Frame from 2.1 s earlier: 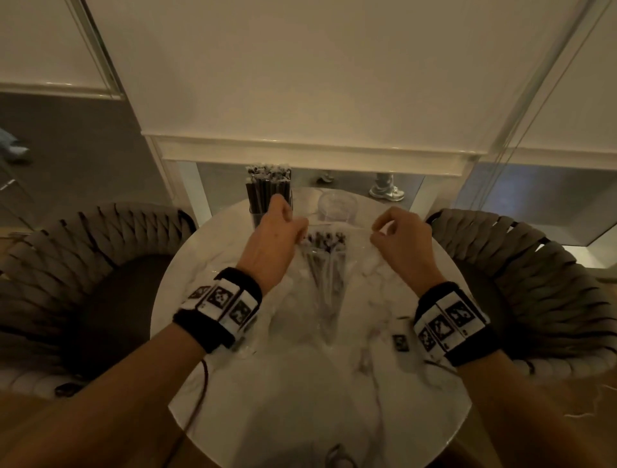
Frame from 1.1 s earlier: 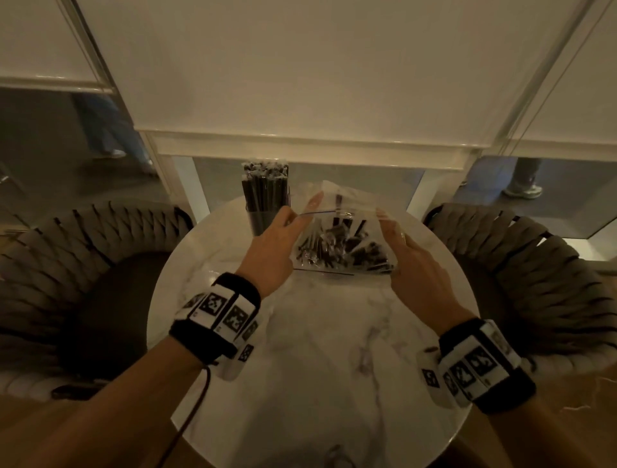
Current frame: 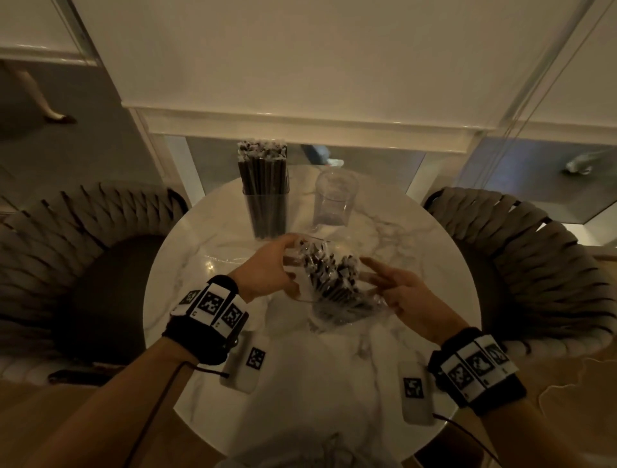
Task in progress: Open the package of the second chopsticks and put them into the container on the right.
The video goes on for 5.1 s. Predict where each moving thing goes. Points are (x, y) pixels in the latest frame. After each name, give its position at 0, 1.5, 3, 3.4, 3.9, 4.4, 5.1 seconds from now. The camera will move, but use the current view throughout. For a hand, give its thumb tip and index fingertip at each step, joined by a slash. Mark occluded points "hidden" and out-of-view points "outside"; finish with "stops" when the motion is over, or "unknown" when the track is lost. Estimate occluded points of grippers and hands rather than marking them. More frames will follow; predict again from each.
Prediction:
bundle of black wrapped chopsticks: (335, 282) (368, 160) (337, 121) (338, 120) (345, 115) (345, 120) (359, 128)
clear plastic packaging bag: (336, 285) (377, 181) (339, 108) (341, 105) (351, 102) (352, 107) (370, 116)
left hand: (300, 297)/(310, 244) (361, 189)/(380, 141) (347, 120)/(334, 117) (344, 132)/(329, 104) (349, 132)/(334, 104) (346, 132)/(333, 104) (359, 132)/(350, 121)
right hand: (382, 301)/(359, 261) (384, 148)/(378, 162) (352, 141)/(353, 135) (349, 145)/(352, 136) (352, 143)/(355, 135) (352, 145)/(354, 142) (366, 152)/(366, 149)

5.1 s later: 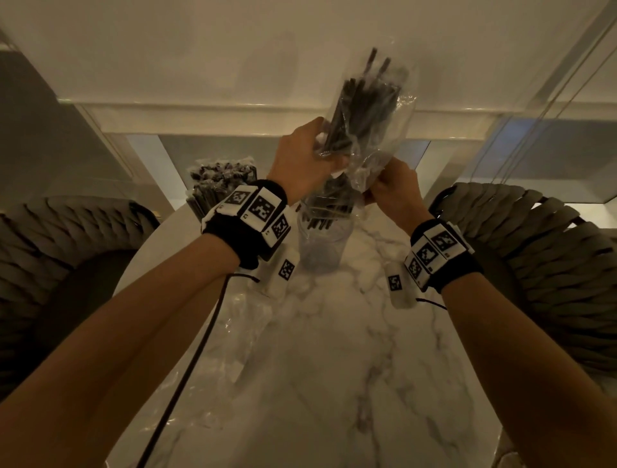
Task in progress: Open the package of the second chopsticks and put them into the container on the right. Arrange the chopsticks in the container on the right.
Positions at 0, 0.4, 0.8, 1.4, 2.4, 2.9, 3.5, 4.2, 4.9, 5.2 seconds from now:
bundle of black wrapped chopsticks: (351, 145) (354, 139) (343, 164) (333, 189) (345, 142) (337, 167) (326, 222) stops
clear plastic packaging bag: (366, 125) (368, 119) (353, 145) (336, 172) (362, 130) (344, 147) (330, 153) (333, 113) (121, 383) (201, 371)
left hand: (351, 155)/(339, 136) (351, 140)/(344, 127) (338, 168)/(331, 147) (340, 200)/(330, 182) (350, 139)/(333, 140) (334, 161)/(325, 165) (323, 167)/(325, 168) (277, 105)/(283, 99) (78, 272)/(62, 258) (155, 363)/(160, 344)
right hand: (363, 172)/(362, 166) (369, 163)/(369, 158) (356, 182)/(358, 180) (346, 206)/(342, 204) (345, 189)/(358, 155) (336, 199)/(344, 177) (351, 192)/(352, 181) (401, 128)/(386, 127) (241, 282)/(245, 300) (268, 344)/(271, 360)

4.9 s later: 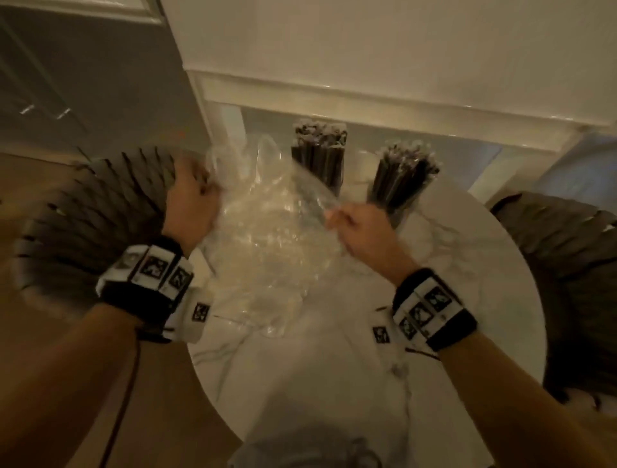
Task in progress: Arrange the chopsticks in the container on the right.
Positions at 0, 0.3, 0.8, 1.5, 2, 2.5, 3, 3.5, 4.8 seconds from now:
clear plastic packaging bag: (270, 232) (280, 281) (313, 287) stops
left hand: (220, 177)/(210, 166) (235, 278)/(239, 266) (243, 195)/(260, 193) (393, 183)/(385, 165) (372, 173)/(376, 150) (391, 165)/(387, 156) (370, 195)/(369, 187) (393, 173)/(392, 172) (388, 185)/(388, 165)
right hand: (333, 208)/(332, 225) (327, 284)/(328, 297) (391, 257)/(390, 259) (408, 188)/(427, 159) (427, 190)/(435, 160) (417, 163)/(411, 158) (434, 193)/(442, 177) (422, 165)/(415, 165) (426, 191)/(423, 179)

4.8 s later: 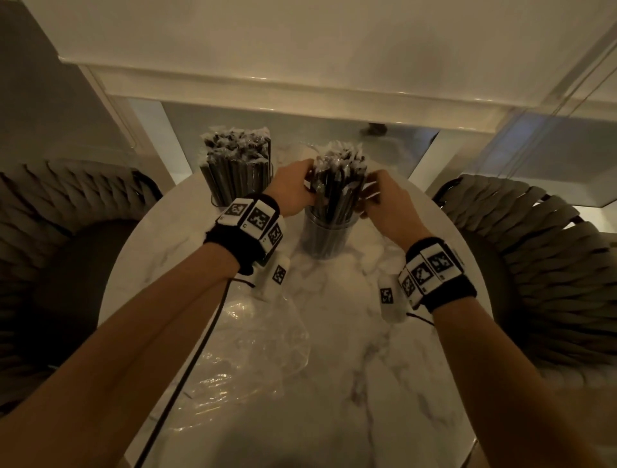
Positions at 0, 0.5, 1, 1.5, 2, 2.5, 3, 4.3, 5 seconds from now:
left hand: (325, 199)/(323, 173) (334, 194)/(330, 196) (321, 190)/(320, 198) (304, 204)/(301, 190) (311, 196)/(314, 165) (337, 216)/(313, 166) (333, 197)/(328, 169) (350, 194)/(330, 163) (346, 202)/(318, 131)
right hand: (367, 201)/(363, 188) (342, 198)/(345, 192) (355, 199)/(350, 197) (339, 212)/(348, 192) (340, 152)/(352, 168) (340, 200)/(332, 192) (355, 178)/(356, 165) (353, 185)/(349, 196) (352, 198)/(368, 188)

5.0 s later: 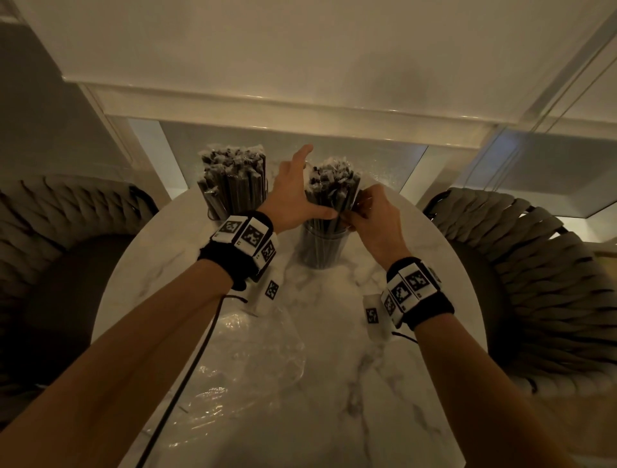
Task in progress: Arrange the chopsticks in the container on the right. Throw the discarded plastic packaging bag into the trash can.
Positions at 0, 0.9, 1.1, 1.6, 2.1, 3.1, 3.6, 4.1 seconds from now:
clear plastic packaging bag: (238, 372) (238, 372) (238, 372) (238, 372) (238, 372) (238, 372) (268, 336) (172, 329)
left hand: (338, 214)/(311, 148) (333, 199)/(335, 199) (326, 186)/(329, 195) (331, 200)/(327, 191) (315, 206)/(315, 203) (281, 257)/(284, 253) (272, 276)/(227, 231) (106, 253)/(114, 261)
right hand: (344, 211)/(359, 202) (344, 204)/(341, 206) (349, 190)/(346, 196) (348, 208)/(345, 210) (351, 207)/(356, 202) (319, 265)/(329, 260) (296, 277)/(301, 290) (227, 294)/(241, 288)

